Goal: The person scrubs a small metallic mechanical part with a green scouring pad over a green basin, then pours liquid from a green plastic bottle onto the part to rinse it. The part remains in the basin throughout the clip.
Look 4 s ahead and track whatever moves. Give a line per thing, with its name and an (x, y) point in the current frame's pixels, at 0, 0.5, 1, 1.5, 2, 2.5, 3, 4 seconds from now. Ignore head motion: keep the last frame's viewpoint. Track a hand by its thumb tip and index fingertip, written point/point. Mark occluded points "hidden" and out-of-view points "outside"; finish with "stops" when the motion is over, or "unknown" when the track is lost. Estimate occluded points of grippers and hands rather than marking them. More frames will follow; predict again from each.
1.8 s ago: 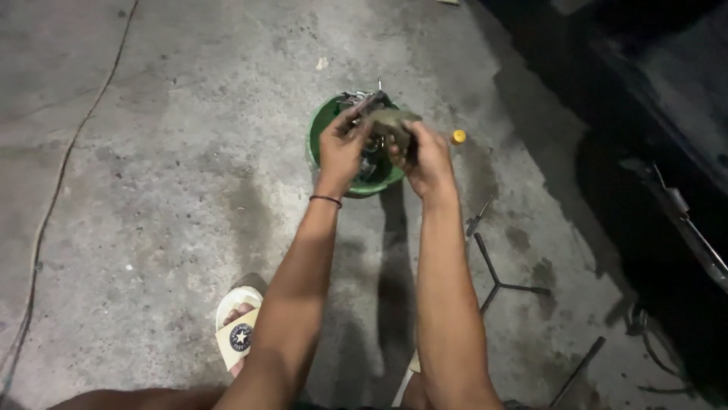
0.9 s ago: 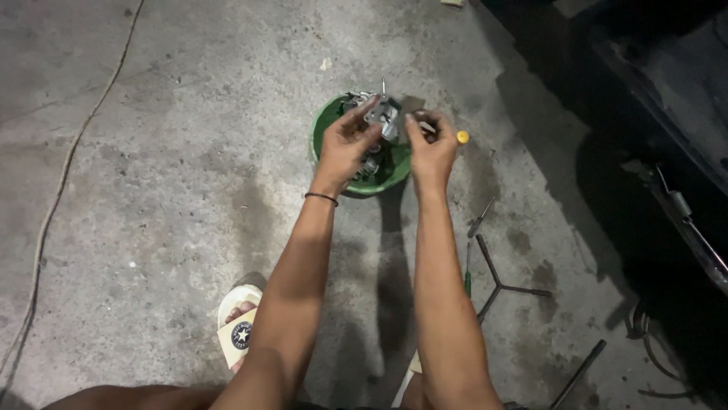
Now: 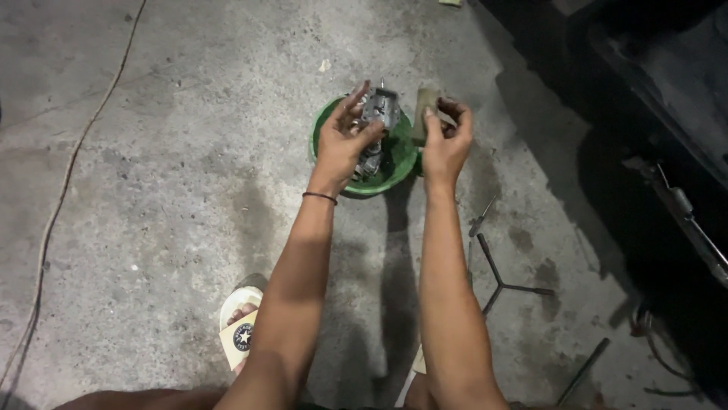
small silver metal part: (381, 108) (393, 120) (385, 127) (378, 134) (381, 129) (386, 122) (389, 113) (388, 128)
green scouring pad: (425, 113) (418, 114) (401, 113) (393, 120) (390, 107) (406, 97) (411, 98) (417, 118)
left hand: (384, 122)/(363, 83) (389, 133)/(377, 94) (402, 146)/(394, 126) (377, 124)/(378, 124) (376, 116)/(380, 117) (395, 98)/(396, 96) (393, 107)/(392, 90) (397, 128)/(389, 110)
right hand: (432, 107)/(445, 100) (424, 108)/(431, 105) (405, 105)/(417, 96) (397, 117)/(402, 100) (391, 122)/(387, 107) (402, 103)/(405, 95) (405, 106)/(415, 88) (417, 122)/(409, 104)

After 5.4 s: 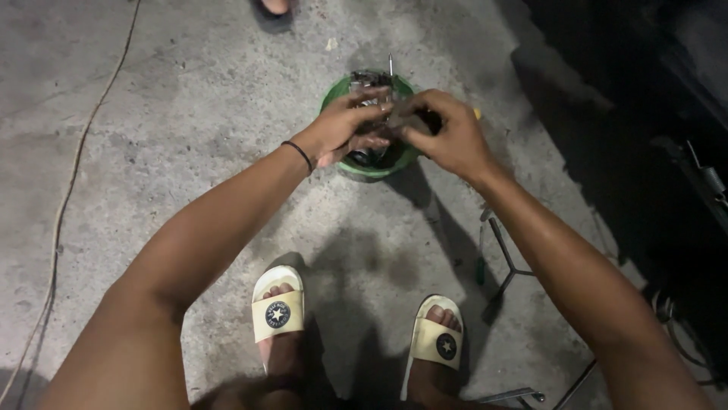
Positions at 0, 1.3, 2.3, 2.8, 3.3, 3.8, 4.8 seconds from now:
small silver metal part: (382, 123) (395, 121) (399, 125) (404, 125) (402, 124) (397, 116) (400, 127)
green scouring pad: (408, 120) (413, 105) (421, 108) (425, 103) (427, 102) (422, 103) (421, 112)
left hand: (395, 107)/(387, 90) (402, 105)/(397, 92) (410, 106)/(402, 92) (408, 114)/(408, 106) (403, 123)/(410, 112) (399, 109)/(399, 104) (409, 114)/(406, 105)
right hand: (401, 122)/(402, 103) (411, 117)/(412, 86) (415, 127)/(417, 95) (427, 111)/(423, 89) (430, 108)/(427, 87) (429, 109)/(427, 89) (426, 121)/(424, 103)

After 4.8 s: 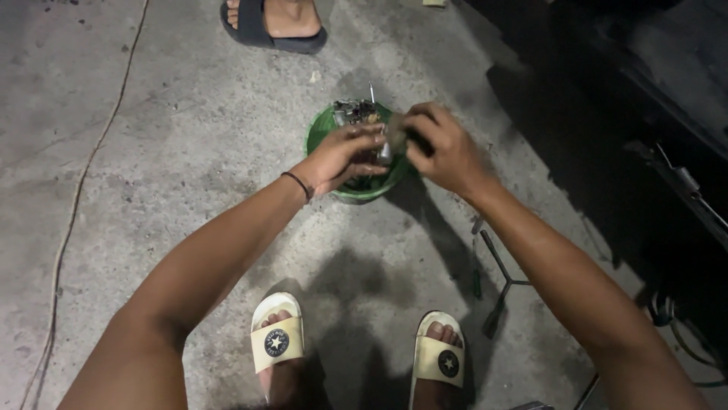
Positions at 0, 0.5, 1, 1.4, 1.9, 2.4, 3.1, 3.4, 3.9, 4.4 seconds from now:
green scouring pad: (400, 132) (402, 133) (411, 127) (401, 134) (406, 130) (408, 127) (395, 137) (397, 136) (407, 137) (415, 128)
left hand: (389, 136)/(386, 126) (380, 131)/(383, 131) (386, 143)/(385, 132) (392, 169)/(387, 130) (387, 167)/(385, 120) (390, 165)/(384, 119) (389, 154)/(379, 119) (388, 150)/(378, 117) (397, 155)/(387, 127) (393, 154)/(381, 119)
right hand: (406, 141)/(402, 124) (406, 139)/(402, 126) (415, 126)/(407, 117) (412, 137)/(404, 124) (412, 129)/(405, 117) (411, 125)/(409, 113) (404, 132)/(397, 121) (402, 131)/(399, 120) (407, 136)/(410, 124) (420, 125)/(419, 112)

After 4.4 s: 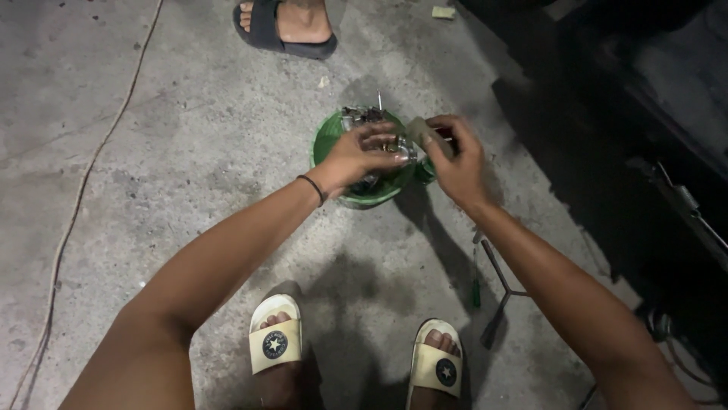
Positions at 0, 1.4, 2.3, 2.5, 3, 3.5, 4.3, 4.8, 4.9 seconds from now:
green scouring pad: (424, 134) (412, 152) (413, 155) (425, 144) (430, 146) (426, 147) (417, 153) (428, 146) (409, 152)
left hand: (402, 159)/(390, 125) (401, 161)/(394, 129) (407, 173)/(408, 140) (403, 173)/(404, 142) (405, 171)/(402, 138) (398, 170)/(396, 134) (397, 164)/(392, 126) (396, 162)/(391, 127) (397, 170)/(395, 134)
right hand: (429, 132)/(429, 119) (405, 150)/(406, 137) (408, 153)/(413, 139) (420, 142)/(422, 129) (428, 143)/(430, 129) (428, 142)/(427, 131) (414, 151)/(415, 139) (425, 141)/(428, 129) (407, 153)/(408, 140)

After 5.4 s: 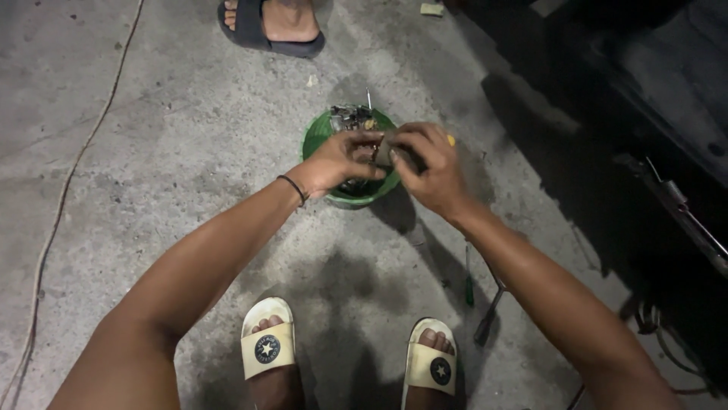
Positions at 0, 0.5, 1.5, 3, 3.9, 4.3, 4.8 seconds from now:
green scouring pad: (394, 151) (394, 152) (398, 142) (405, 143) (407, 142) (406, 148) (405, 151)
right hand: (391, 151)/(392, 139) (390, 157)/(392, 142) (394, 146)/(396, 130) (396, 145)/(401, 133) (398, 144)/(406, 128) (393, 146)/(402, 130) (392, 149)/(401, 133)

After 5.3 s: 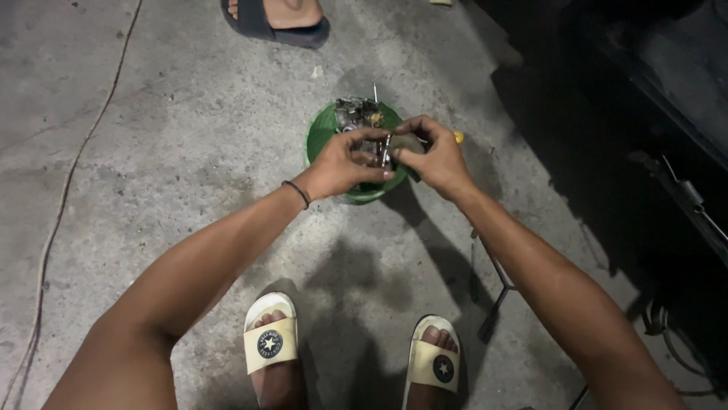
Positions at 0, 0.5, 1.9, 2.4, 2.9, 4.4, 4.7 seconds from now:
left hand: (389, 179)/(384, 134) (390, 175)/(385, 130) (402, 171)/(391, 123) (394, 173)/(383, 125) (388, 175)/(379, 132) (391, 171)/(380, 121) (393, 168)/(379, 116)
right hand: (393, 150)/(399, 129) (396, 143)/(403, 128) (399, 141)/(408, 127) (400, 130)/(408, 114) (390, 163)/(391, 147) (390, 151)/(400, 137) (405, 139)/(408, 127)

